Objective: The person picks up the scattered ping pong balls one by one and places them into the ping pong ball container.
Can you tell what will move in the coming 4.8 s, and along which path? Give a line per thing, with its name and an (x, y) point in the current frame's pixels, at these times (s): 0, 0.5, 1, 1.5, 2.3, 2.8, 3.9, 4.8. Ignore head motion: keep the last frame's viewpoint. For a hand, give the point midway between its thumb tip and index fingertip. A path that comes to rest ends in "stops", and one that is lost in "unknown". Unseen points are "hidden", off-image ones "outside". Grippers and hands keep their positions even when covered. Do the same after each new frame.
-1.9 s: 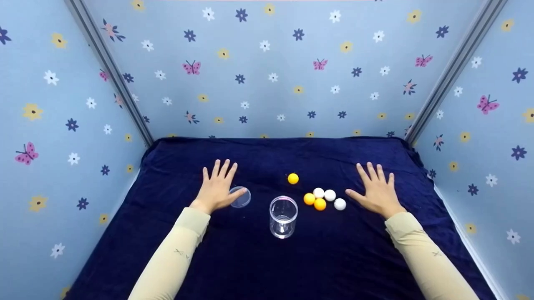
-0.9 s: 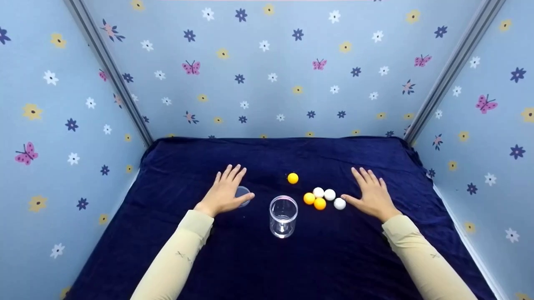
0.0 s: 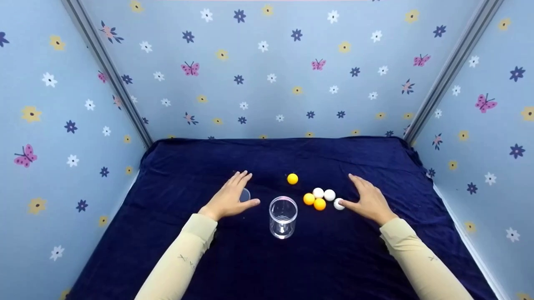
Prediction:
left hand: (249, 183) (253, 186) (256, 191) (261, 197) (267, 203) (271, 205) (277, 211) (276, 212)
right hand: (338, 184) (337, 187) (335, 190) (333, 194) stops

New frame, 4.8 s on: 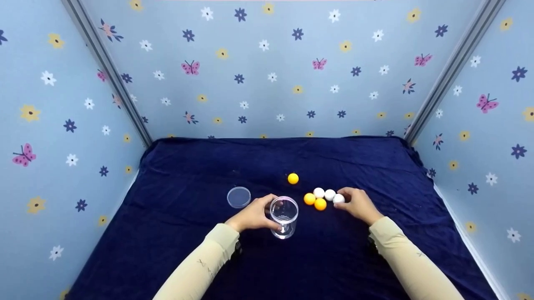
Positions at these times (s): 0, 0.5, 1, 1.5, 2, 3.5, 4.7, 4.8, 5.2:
white ping pong ball: (339, 199) (336, 198) (334, 197) (330, 194) (326, 192) (317, 193) (303, 199) (301, 199) (296, 200)
right hand: (330, 195) (328, 193) (325, 193) (322, 190) (317, 188) (309, 190) (295, 197) (294, 197) (290, 198)

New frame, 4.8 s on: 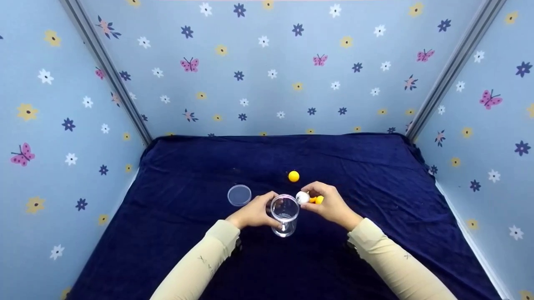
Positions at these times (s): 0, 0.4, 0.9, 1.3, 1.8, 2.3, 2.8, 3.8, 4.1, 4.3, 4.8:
white ping pong ball: (302, 197) (296, 198) (292, 203) (290, 206) (290, 206) (289, 207) (280, 217) stops
right hand: (295, 196) (291, 196) (287, 200) (285, 202) (285, 202) (284, 204) (284, 204) (288, 194) (293, 190) (296, 188) (305, 185)

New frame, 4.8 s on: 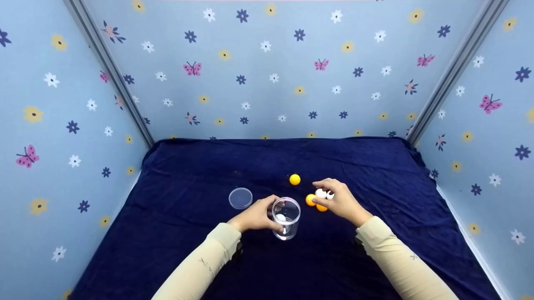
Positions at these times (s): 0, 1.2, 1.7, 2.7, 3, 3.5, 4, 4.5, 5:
right hand: (306, 188) (322, 186) (325, 187) (327, 188) (328, 188) (328, 190) stops

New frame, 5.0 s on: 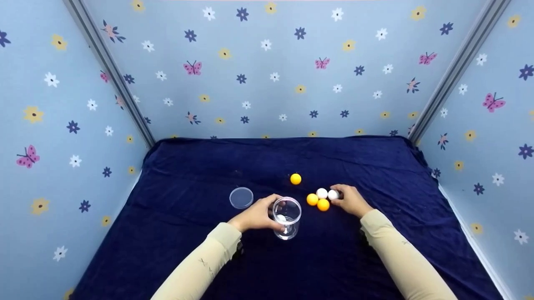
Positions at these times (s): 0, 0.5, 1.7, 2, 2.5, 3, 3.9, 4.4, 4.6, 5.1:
white ping pong ball: (333, 195) (334, 192) (333, 190) (332, 190) (329, 192) (324, 194) (313, 197) (307, 197) (306, 198) (300, 200)
right hand: (326, 191) (327, 188) (325, 186) (324, 187) (321, 188) (316, 190) (305, 193) (300, 194) (299, 195) (293, 197)

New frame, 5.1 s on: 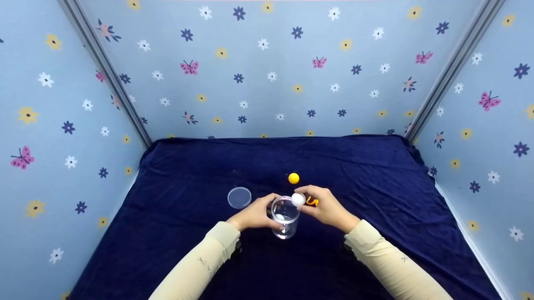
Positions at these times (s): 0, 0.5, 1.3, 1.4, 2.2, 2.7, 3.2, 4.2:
white ping pong ball: (298, 199) (294, 201) (292, 206) (291, 207) (290, 211) (290, 224) stops
right hand: (291, 197) (288, 199) (285, 203) (284, 204) (284, 207) (283, 208) (287, 199) (308, 188)

